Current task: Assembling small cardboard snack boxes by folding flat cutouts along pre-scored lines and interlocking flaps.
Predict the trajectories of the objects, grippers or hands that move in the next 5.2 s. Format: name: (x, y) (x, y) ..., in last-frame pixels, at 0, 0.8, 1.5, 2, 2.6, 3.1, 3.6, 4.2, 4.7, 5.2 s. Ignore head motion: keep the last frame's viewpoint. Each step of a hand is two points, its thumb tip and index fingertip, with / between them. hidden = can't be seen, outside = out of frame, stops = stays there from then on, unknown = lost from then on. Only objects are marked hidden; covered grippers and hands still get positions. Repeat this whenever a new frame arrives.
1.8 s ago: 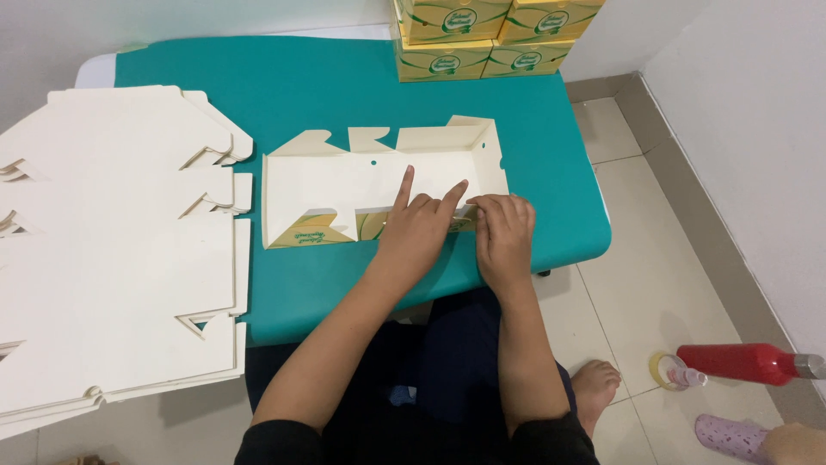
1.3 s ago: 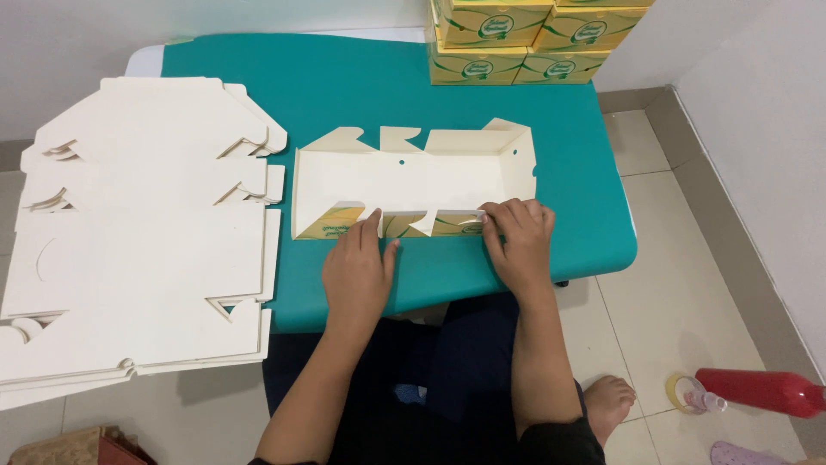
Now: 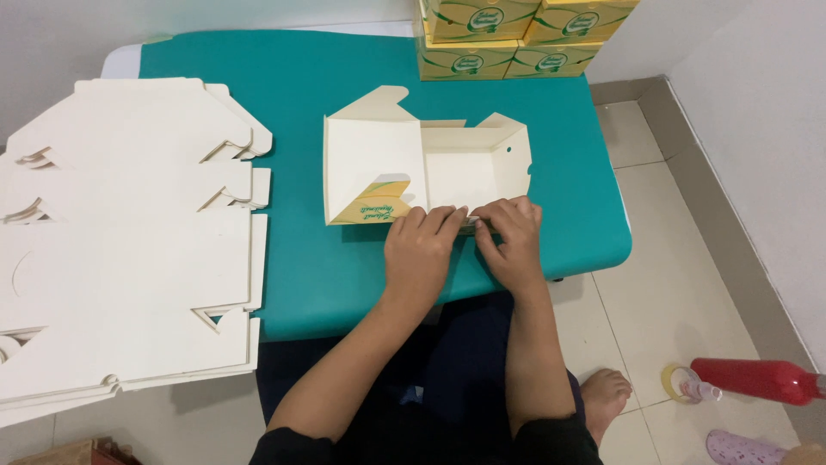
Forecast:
yellow cardboard snack box: (432, 171) (436, 158) (442, 157) (444, 163) (447, 156) (444, 158) (450, 155) (439, 162) (407, 115) (414, 127)
left hand: (455, 221)/(465, 209) (397, 199)/(390, 172) (401, 231)/(404, 219) (400, 231)/(408, 210) (401, 231)/(409, 212) (394, 221)/(393, 210) (423, 246)/(424, 193) (363, 171)/(338, 132) (328, 74)/(347, 64) (371, 92)/(359, 57)
right hand: (477, 217)/(469, 218) (508, 207)/(508, 186) (438, 226)/(434, 217) (451, 207)/(446, 201) (428, 217)/(416, 206) (427, 220)/(418, 211) (428, 222)/(419, 212) (478, 197)/(474, 209) (462, 127)/(468, 84) (482, 97)/(469, 86)

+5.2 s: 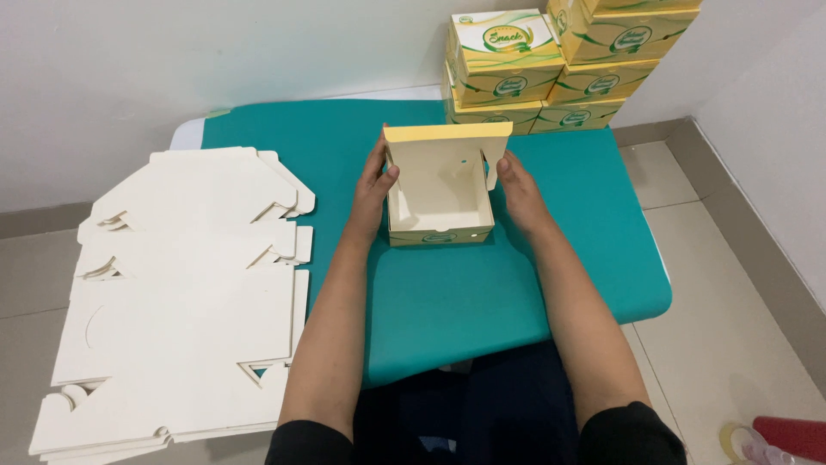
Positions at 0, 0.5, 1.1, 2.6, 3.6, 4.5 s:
yellow cardboard snack box: (441, 187) (446, 184) (445, 186) (448, 173) stops
left hand: (402, 161)/(390, 127) (400, 166)/(387, 133) (403, 178)/(387, 140) (427, 191)/(409, 144) (442, 201)/(420, 158) (407, 198)/(380, 147)
right hand: (507, 159)/(494, 145) (511, 159)/(492, 145) (515, 161)/(496, 145) (508, 177)/(482, 151) (471, 197)/(463, 166) (492, 194)/(507, 129)

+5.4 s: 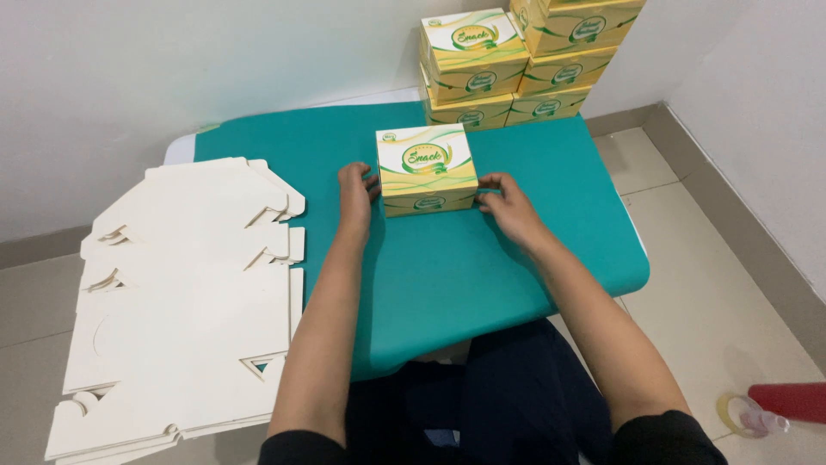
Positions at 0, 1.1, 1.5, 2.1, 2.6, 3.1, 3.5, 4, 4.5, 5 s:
yellow cardboard snack box: (427, 168) (475, 31) stops
flat cardboard box cutout: (190, 294) (190, 294) (190, 294) (169, 291) (142, 296) outside (395, 250) (426, 228) stops
left hand: (365, 161)/(364, 160) (457, 68)/(433, 29) (413, 156)/(397, 110) (164, 395)/(122, 339) (107, 390)/(103, 373) outside (381, 350)/(389, 326) (454, 342)/(442, 298) (455, 362)/(442, 297) (438, 352)/(412, 294)
right hand: (484, 197)/(483, 180) (513, 83)/(526, 50) (499, 121)/(506, 87) (274, 377)/(251, 337) (254, 375)/(234, 345) (166, 225)/(102, 212) (527, 317)/(502, 299) (479, 301)/(463, 276) (486, 318)/(480, 282) (458, 321)/(445, 286)

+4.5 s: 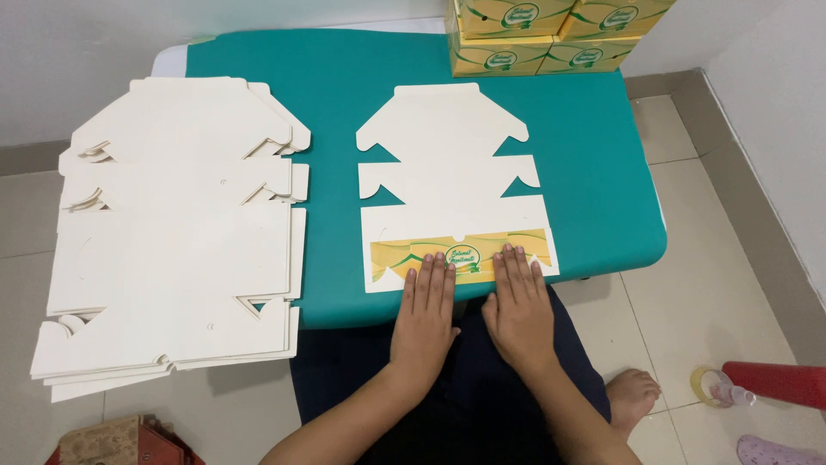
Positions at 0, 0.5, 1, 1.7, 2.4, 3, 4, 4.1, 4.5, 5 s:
flat cardboard box cutout: (450, 191) (451, 188) (446, 203) (445, 193) (447, 189) (448, 193) (470, 201) (477, 200) (469, 173) (461, 179)
left hand: (455, 332)/(451, 266) (440, 321)/(420, 260) (433, 316)/(427, 256) (472, 312)/(449, 247) (468, 304)/(448, 245) (451, 307)/(416, 250) (406, 249)/(385, 235) (403, 252)/(383, 232) (405, 198)/(370, 170) (463, 314)/(438, 247)
right hand: (495, 292)/(494, 254) (466, 292)/(457, 255) (482, 292)/(466, 277) (455, 178)/(448, 169) (465, 258)/(459, 241) (510, 249)/(506, 236) (510, 247)/(538, 213) (521, 248)/(555, 217) (476, 252)/(475, 229) (452, 261)/(442, 241)

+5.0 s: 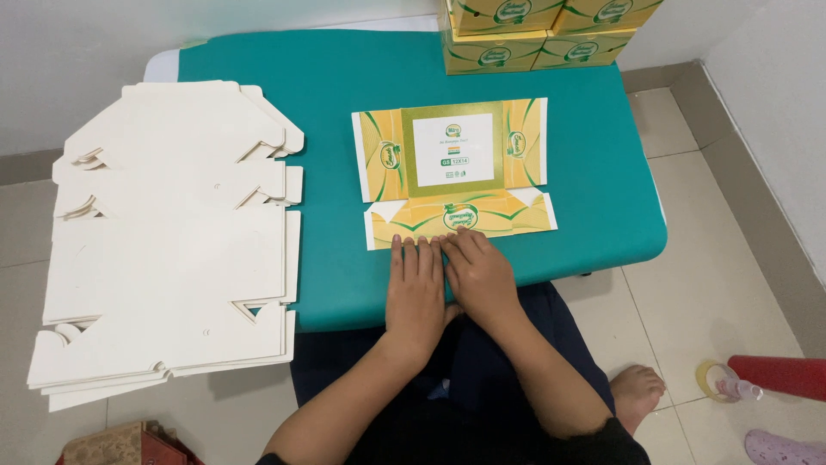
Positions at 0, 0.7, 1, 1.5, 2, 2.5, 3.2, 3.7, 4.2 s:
flat cardboard box cutout: (454, 174) (452, 174) (450, 173) (492, 144) (486, 189) (480, 185) stops
left hand: (461, 309)/(435, 243) (459, 308)/(434, 243) (459, 319)/(432, 250) (458, 324)/(438, 252) (387, 251)/(412, 217) (379, 232)/(357, 213) (391, 264)/(390, 241) (386, 266)/(385, 242) (394, 270)/(404, 242)
right hand: (448, 257)/(439, 237) (449, 259)/(439, 239) (538, 204)/(540, 184) (581, 155)/(581, 141) (476, 267)/(455, 243) (405, 282)/(389, 257) (407, 277)/(395, 247) (402, 282)/(391, 254) (443, 254)/(443, 229)

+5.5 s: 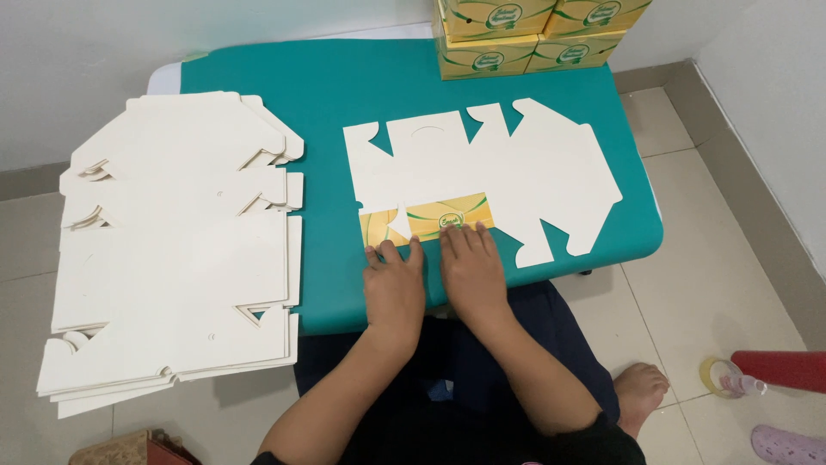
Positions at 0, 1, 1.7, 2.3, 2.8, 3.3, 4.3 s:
left hand: (406, 270)/(411, 241) (489, 279)/(473, 237) (508, 302)/(487, 237) (500, 302)/(480, 238) (507, 298)/(485, 235) (519, 297)/(519, 230) (518, 298)/(522, 227)
right hand: (447, 250)/(439, 229) (498, 279)/(528, 223) (504, 229)/(517, 201) (485, 247)/(482, 232) (504, 257)/(507, 232) (546, 287)/(559, 242) (573, 228)/(572, 218)

